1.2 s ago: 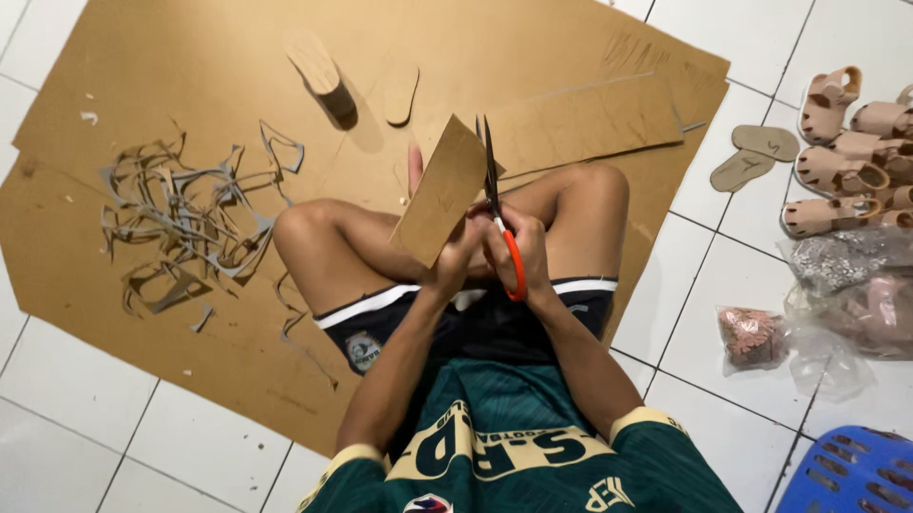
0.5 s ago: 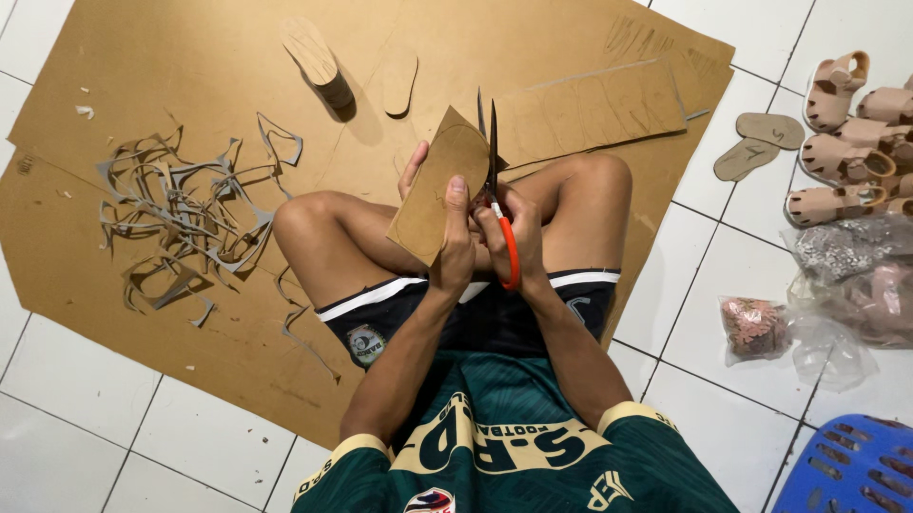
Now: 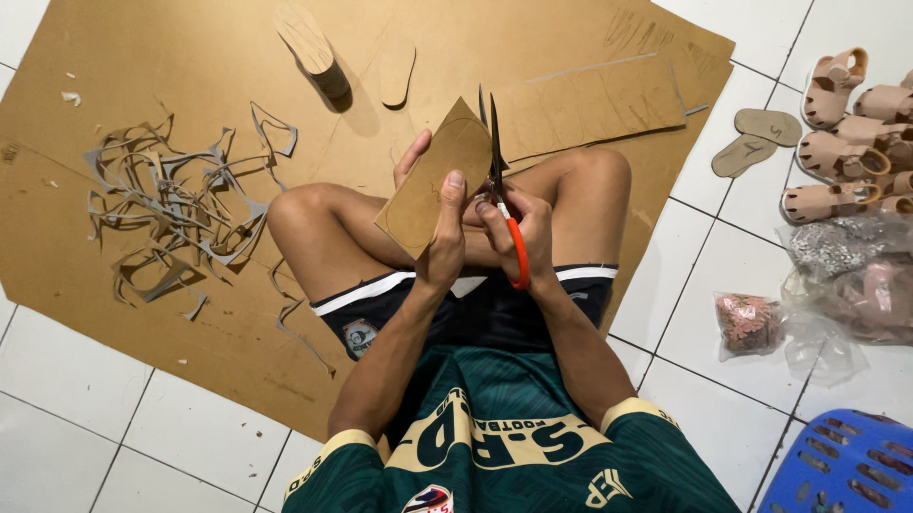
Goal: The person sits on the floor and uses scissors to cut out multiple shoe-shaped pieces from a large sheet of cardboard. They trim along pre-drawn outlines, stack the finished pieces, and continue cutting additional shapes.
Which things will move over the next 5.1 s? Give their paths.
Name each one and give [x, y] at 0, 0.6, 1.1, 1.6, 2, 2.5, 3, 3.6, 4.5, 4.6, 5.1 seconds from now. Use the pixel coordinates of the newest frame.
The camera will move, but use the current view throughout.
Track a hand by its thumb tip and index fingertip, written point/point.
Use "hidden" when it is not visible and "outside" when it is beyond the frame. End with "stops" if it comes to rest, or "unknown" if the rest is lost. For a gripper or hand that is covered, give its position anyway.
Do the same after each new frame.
orange-handled scissors: [501, 200] [509, 201] [515, 209] [503, 207] [492, 199] [497, 202] [501, 208] [508, 213] [510, 218] [506, 206] [496, 203]
small cardboard piece with sole outline: [435, 178] [442, 181] [438, 182] [423, 161] [421, 174] [421, 179] [419, 177] [426, 176] [421, 143] stops
left hand: [455, 174]/[425, 133] [463, 183]/[439, 140] [459, 183]/[440, 137] [457, 155]/[451, 140] [454, 174]/[448, 150] [455, 182]/[456, 174] [457, 182]/[458, 175] [458, 185]/[460, 166] [457, 170]/[454, 165] [459, 153]/[454, 146] [458, 166]/[458, 162]
right hand: [483, 203]/[478, 198] [490, 201]/[487, 205] [495, 210]/[486, 208] [485, 214]/[473, 193] [473, 205]/[475, 202] [478, 208]/[480, 212] [481, 212]/[485, 217] [489, 215]/[490, 221] [492, 219]/[486, 217] [490, 212]/[483, 208] [473, 207]/[477, 208]

